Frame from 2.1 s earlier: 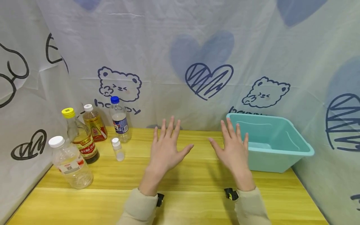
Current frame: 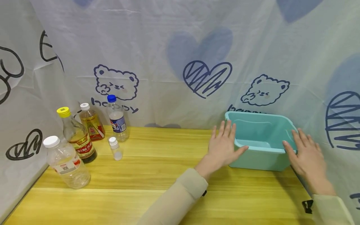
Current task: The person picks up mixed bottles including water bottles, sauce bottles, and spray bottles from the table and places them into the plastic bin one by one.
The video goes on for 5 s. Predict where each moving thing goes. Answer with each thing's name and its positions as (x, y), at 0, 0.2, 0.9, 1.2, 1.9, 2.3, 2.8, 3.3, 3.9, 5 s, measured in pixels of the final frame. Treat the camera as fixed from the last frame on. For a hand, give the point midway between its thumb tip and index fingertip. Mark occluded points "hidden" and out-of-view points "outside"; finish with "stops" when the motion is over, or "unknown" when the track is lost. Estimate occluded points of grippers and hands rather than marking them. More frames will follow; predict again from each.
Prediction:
teal plastic bin: (264, 141) (264, 141) (264, 141) (263, 141) (254, 143) (245, 146) (232, 148) (216, 151) (193, 152) (184, 150)
left hand: (237, 133) (238, 133) (238, 134) (237, 135) (229, 137) (219, 140) (205, 144) (185, 148) (161, 148) (145, 139)
right hand: (283, 135) (285, 136) (288, 138) (288, 138) (284, 140) (276, 144) (265, 148) (249, 150) (224, 146) (213, 146)

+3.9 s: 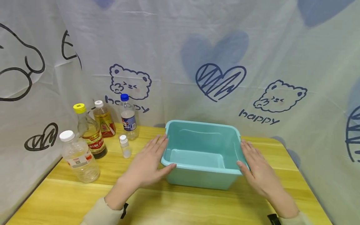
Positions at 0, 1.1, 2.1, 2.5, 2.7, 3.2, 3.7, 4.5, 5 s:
teal plastic bin: (202, 154) (193, 153) stops
small clear bottle with white cap: (125, 146) (125, 146) (125, 146) (125, 146) (127, 147) (127, 147) (128, 145) (132, 138) (137, 133)
left hand: (171, 149) (156, 139) (124, 130) (125, 134) (126, 135) (127, 136) (127, 135) (131, 128) (135, 124)
right hand: (235, 151) (223, 150) unknown

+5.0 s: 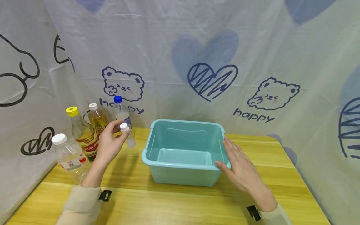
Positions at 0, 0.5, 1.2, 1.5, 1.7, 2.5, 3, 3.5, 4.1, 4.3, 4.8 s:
small clear bottle with white cap: (128, 135) (133, 131) (140, 121) (145, 117) (151, 116) (181, 119) (195, 120) (206, 125) (210, 136) (210, 141) (210, 147)
left hand: (128, 125) (133, 120) (140, 110) (145, 106) (151, 105) (183, 108) (197, 109) (210, 116) (212, 128) (211, 134) (210, 139)

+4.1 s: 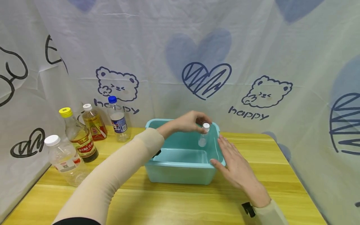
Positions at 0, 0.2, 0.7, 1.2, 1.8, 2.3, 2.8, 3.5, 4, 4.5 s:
small clear bottle with white cap: (204, 135) (204, 140) (205, 145) stops
left hand: (207, 127) (206, 132) (206, 138) (204, 138) (203, 130) (197, 110) (177, 93) (148, 80) (118, 91) (92, 112)

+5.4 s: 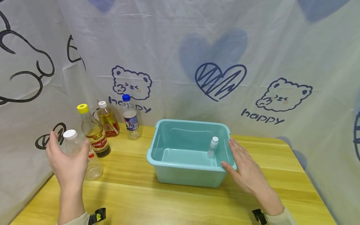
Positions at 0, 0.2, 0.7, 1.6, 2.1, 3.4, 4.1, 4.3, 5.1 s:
clear water bottle with red and white label: (82, 154) (82, 154) (83, 155) (82, 154) (83, 145) (108, 111) (136, 100) (145, 100) (185, 117)
left hand: (74, 135) (77, 139) (82, 144) (80, 143) (82, 134) (107, 105) (134, 96) (143, 96) (181, 110)

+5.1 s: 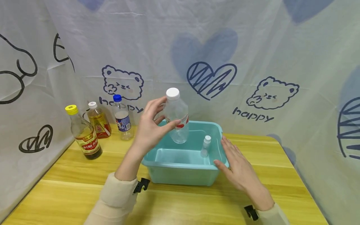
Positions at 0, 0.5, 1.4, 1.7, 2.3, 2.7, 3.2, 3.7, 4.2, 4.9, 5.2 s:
clear water bottle with red and white label: (177, 116) (186, 125) (188, 137) (189, 138) (191, 137) stops
left hand: (173, 109) (182, 117) (183, 128) (185, 129) (187, 127) (185, 126) (175, 118) (159, 114) (130, 111) (91, 111) (74, 114)

